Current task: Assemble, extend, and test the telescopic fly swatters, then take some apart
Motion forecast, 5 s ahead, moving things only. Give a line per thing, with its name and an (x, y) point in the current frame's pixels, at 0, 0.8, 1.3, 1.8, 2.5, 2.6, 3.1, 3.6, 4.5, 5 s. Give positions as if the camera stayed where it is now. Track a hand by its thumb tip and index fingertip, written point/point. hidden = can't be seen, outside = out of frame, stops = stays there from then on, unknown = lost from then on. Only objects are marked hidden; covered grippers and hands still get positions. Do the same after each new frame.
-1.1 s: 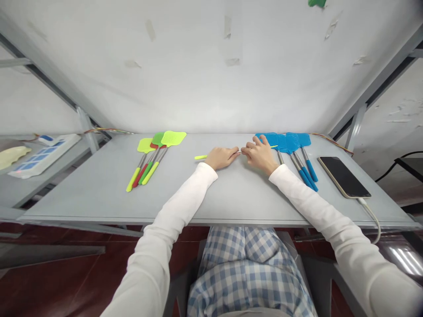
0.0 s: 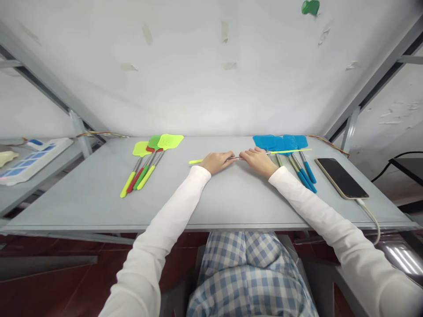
lime green telescopic fly swatter: (245, 157) (248, 146) (250, 149) (253, 149) (252, 151) (252, 151) (249, 151) (241, 159) (244, 151) (243, 145)
lime green mesh swatter head: (295, 151) (305, 137) (305, 137) (308, 138) (305, 138) (304, 137) (298, 143) (285, 153) (290, 141) (302, 137)
left hand: (235, 160)/(231, 159) (228, 152)/(224, 151) (227, 155)/(223, 159) (207, 157)/(204, 156) (213, 159)/(210, 159) (214, 158)/(212, 158) (227, 156)/(225, 156) (237, 163)/(233, 162) (227, 155)/(224, 157) (211, 151)/(208, 153)
right hand: (242, 158)/(242, 159) (255, 146)/(252, 148) (255, 148)/(253, 149) (256, 149)/(255, 150) (256, 150)/(253, 150) (257, 149)/(255, 149) (246, 153)/(245, 152) (238, 160)/(237, 161) (253, 150)/(248, 153) (263, 143)/(259, 147)

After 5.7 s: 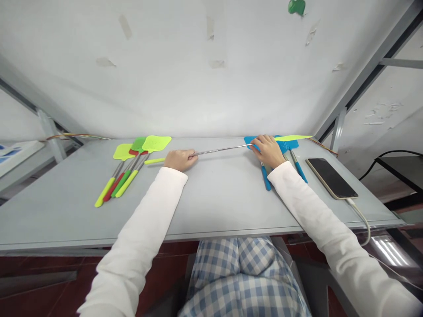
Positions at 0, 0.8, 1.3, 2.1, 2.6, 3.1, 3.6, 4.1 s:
lime green telescopic fly swatter: (230, 148) (220, 149) (220, 152) (225, 151) (226, 154) (226, 157) (226, 160) (223, 155)
lime green mesh swatter head: (292, 137) (282, 142) (279, 145) (279, 142) (273, 143) (266, 147) (266, 152) (260, 144)
left hand: (193, 157)/(191, 161) (184, 154)/(182, 156) (189, 153)/(182, 159) (200, 156)/(197, 154) (209, 156)/(205, 157) (218, 158)/(214, 158) (221, 159)/(215, 160) (206, 158)/(202, 161)
right hand: (252, 146)/(251, 145) (254, 146)/(257, 145) (253, 149)/(256, 149) (253, 147)/(253, 150) (247, 149)/(245, 153) (237, 155)/(237, 157) (233, 158)/(234, 160) (243, 153)/(244, 150)

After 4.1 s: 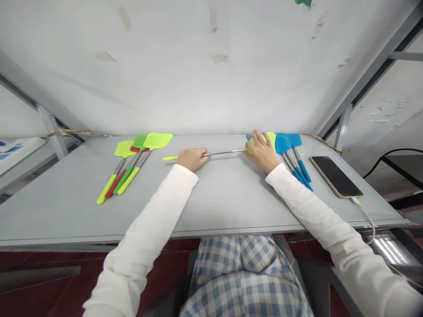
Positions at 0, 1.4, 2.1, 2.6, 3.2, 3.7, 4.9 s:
lime green mesh swatter head: (263, 141) (264, 137) (259, 141) (261, 144) (253, 146) (252, 146) (260, 140)
left hand: (208, 156)/(203, 158) (201, 151)/(197, 153) (202, 152)/(199, 152) (198, 148)/(195, 151) (211, 151)/(207, 154) (215, 152)/(210, 156) (219, 152)/(217, 151)
right hand: (245, 150)/(246, 148) (250, 148)/(259, 135) (248, 150)/(259, 134) (260, 139)/(261, 136) (255, 138)/(258, 135) (249, 139)/(253, 133) (240, 149)/(237, 150)

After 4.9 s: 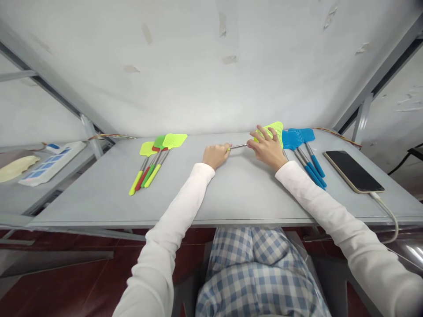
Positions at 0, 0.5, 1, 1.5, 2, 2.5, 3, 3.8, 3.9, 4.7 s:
lime green telescopic fly swatter: (241, 146) (225, 137) (220, 136) (218, 129) (217, 144) (218, 143) (219, 145) (234, 146) stops
lime green mesh swatter head: (270, 136) (284, 129) (274, 137) (256, 148) (259, 141) (262, 132) (265, 133) (276, 139) (278, 138) (274, 138)
left hand: (230, 149)/(228, 148) (200, 142)/(198, 148) (211, 148)/(203, 149) (205, 143)/(209, 138) (208, 146)/(208, 145) (209, 146)/(208, 146) (210, 146)/(208, 148) (223, 151)/(224, 148) (223, 152)/(225, 148) (223, 148)/(224, 152)
right hand: (250, 145)/(248, 146) (265, 137)/(260, 139) (248, 151)/(246, 145) (251, 160)/(254, 144) (263, 141)/(257, 139) (266, 141)/(255, 133) (266, 141)/(256, 133) (265, 142)/(256, 141) (265, 142)/(257, 141) (264, 145)/(255, 143)

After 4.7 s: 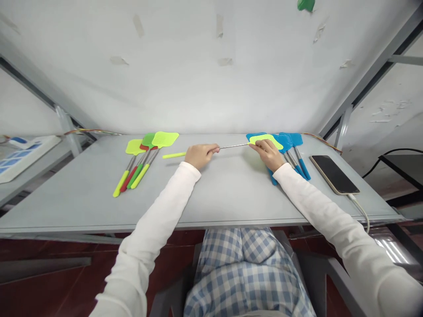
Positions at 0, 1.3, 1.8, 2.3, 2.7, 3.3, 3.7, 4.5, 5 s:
lime green telescopic fly swatter: (226, 147) (244, 150) (239, 142) (230, 146) (226, 147) (237, 149) (236, 159) (246, 160) (241, 159)
lime green mesh swatter head: (266, 142) (287, 141) (306, 134) (298, 142) (299, 140) (297, 139) (279, 153) (287, 146) (275, 144)
left hand: (216, 150)/(217, 153) (232, 155)/(225, 155) (201, 150)/(198, 152) (195, 148)/(192, 151) (185, 143)/(181, 148) (211, 148)/(205, 148) (231, 155)/(225, 156) (223, 170)/(216, 169) (229, 169)/(226, 170)
right hand: (256, 148)/(247, 146) (247, 149)/(241, 152) (264, 141)/(260, 144) (264, 143)/(265, 146) (266, 143)/(267, 141) (262, 145)/(269, 150) (244, 155)/(252, 160) (259, 156)/(265, 157) (247, 155)/(252, 157)

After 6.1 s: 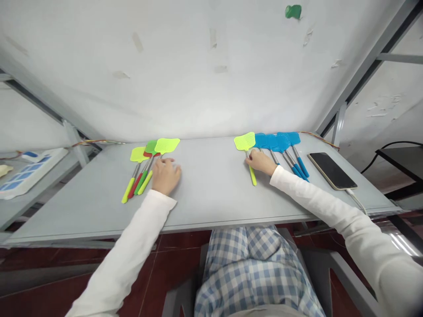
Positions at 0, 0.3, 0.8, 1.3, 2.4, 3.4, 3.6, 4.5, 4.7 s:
lime green telescopic fly swatter: (249, 158) (259, 159) stops
lime green mesh swatter head: (245, 142) (253, 143) stops
lime green telescopic fly swatter: (157, 162) (157, 165) (175, 163) (226, 156) (239, 156) (235, 152) (235, 155) (231, 153) (228, 151)
left hand: (180, 167)/(174, 162) (161, 171)/(152, 167) (172, 172)/(169, 169) (221, 161)/(220, 162) (241, 158)/(235, 157) (213, 161)/(210, 166) (217, 161)/(214, 166) (184, 165)/(181, 166) (179, 164)/(175, 165)
right hand: (248, 159)/(251, 158) (258, 157)/(260, 155) (270, 159)/(270, 156) (266, 157)/(265, 159) (246, 156)/(245, 154) (262, 146)/(259, 146) (251, 153)/(249, 151) (270, 142)/(276, 145) (276, 138)/(282, 145)

